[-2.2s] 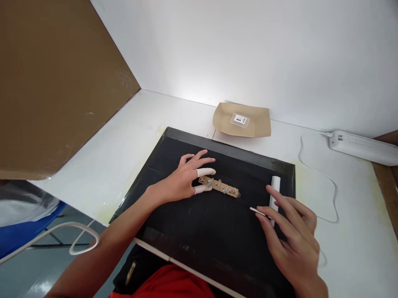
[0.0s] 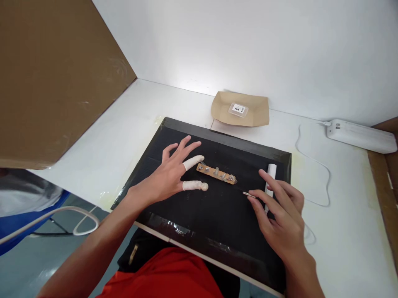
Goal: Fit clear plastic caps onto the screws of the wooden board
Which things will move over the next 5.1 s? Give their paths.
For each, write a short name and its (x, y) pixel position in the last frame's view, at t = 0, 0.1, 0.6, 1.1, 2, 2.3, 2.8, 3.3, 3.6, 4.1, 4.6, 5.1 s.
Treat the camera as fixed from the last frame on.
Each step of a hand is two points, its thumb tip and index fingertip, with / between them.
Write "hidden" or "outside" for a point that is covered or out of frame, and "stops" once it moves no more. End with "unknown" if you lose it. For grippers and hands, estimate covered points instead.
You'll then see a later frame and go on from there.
left hand: (202, 183)/(205, 159) (201, 183)/(203, 161) (206, 171)/(208, 156) (205, 167)/(209, 160) (207, 173)/(209, 170) (209, 170)/(209, 169) (210, 170)/(209, 169) (209, 176)/(208, 169) (206, 179)/(206, 168) (205, 173)/(203, 169) (207, 173)/(203, 170) (208, 177)/(204, 167)

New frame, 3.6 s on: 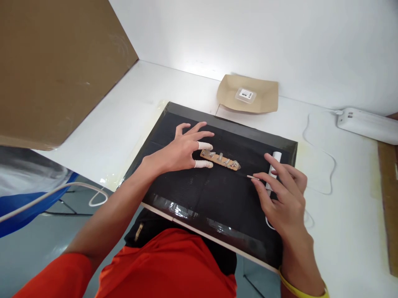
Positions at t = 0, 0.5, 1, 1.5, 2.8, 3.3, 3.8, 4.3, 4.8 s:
small clear plastic cap: hidden hidden hidden hidden (204, 151) (196, 140) (196, 140) (196, 141) (198, 148)
left hand: (209, 164)/(209, 153) (208, 159)/(206, 155) (210, 158)/(206, 155) (212, 162)/(208, 152) (191, 147)/(207, 151) (193, 149)/(193, 142) (197, 146)/(197, 140) (197, 145)/(195, 142) (204, 154)/(196, 148)

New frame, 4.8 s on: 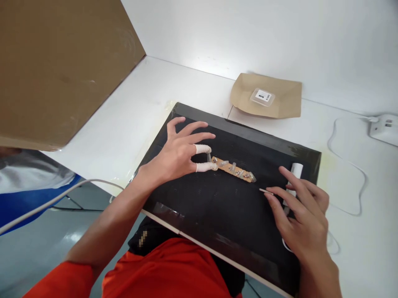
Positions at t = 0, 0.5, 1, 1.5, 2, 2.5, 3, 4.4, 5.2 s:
small clear plastic cap: (210, 157) (215, 157) (216, 158) (216, 159) hidden hidden hidden hidden (213, 149)
left hand: (216, 164)/(207, 156) (221, 163)/(213, 156) (222, 168)/(213, 156) (220, 170)/(214, 156) (216, 170)/(231, 157) (219, 166)/(228, 161) (224, 171)/(228, 161) (223, 172)/(227, 161) (218, 175)/(227, 153)

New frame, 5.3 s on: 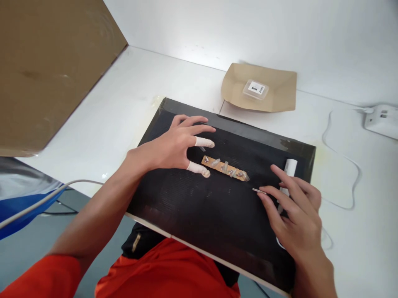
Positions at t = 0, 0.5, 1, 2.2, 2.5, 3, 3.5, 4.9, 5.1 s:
left hand: (205, 174)/(214, 150) (203, 163)/(208, 157) (206, 163)/(209, 157) (204, 161)/(211, 159) (200, 151)/(202, 160) (202, 157)/(201, 167) (204, 175)/(209, 155) (213, 180)/(221, 153) (214, 178)/(220, 156)

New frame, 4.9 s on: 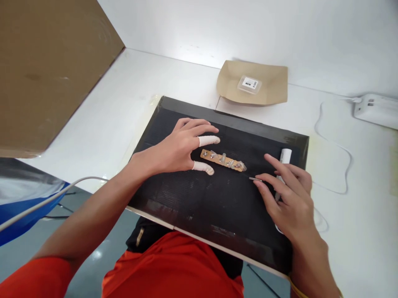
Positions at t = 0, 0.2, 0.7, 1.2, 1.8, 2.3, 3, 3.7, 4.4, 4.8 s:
left hand: (212, 171)/(218, 145) (212, 170)/(218, 149) (211, 159)/(214, 156) (213, 171)/(214, 151) (217, 165)/(214, 155) (211, 161)/(217, 156) (209, 159)/(219, 156) (213, 164)/(219, 153) stops

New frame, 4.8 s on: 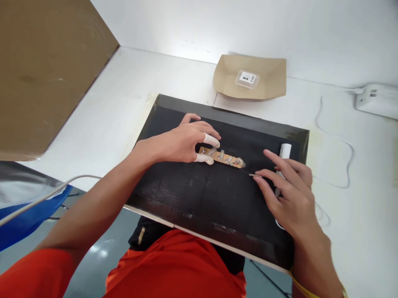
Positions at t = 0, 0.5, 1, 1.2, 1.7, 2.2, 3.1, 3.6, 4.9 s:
left hand: (211, 160)/(215, 152) (209, 159)/(218, 147) (209, 159)/(219, 148) (211, 153)/(219, 148) (213, 149)/(218, 147) (209, 148)/(213, 153) (202, 155)/(218, 151) (212, 160)/(212, 150) (215, 153)/(209, 154)

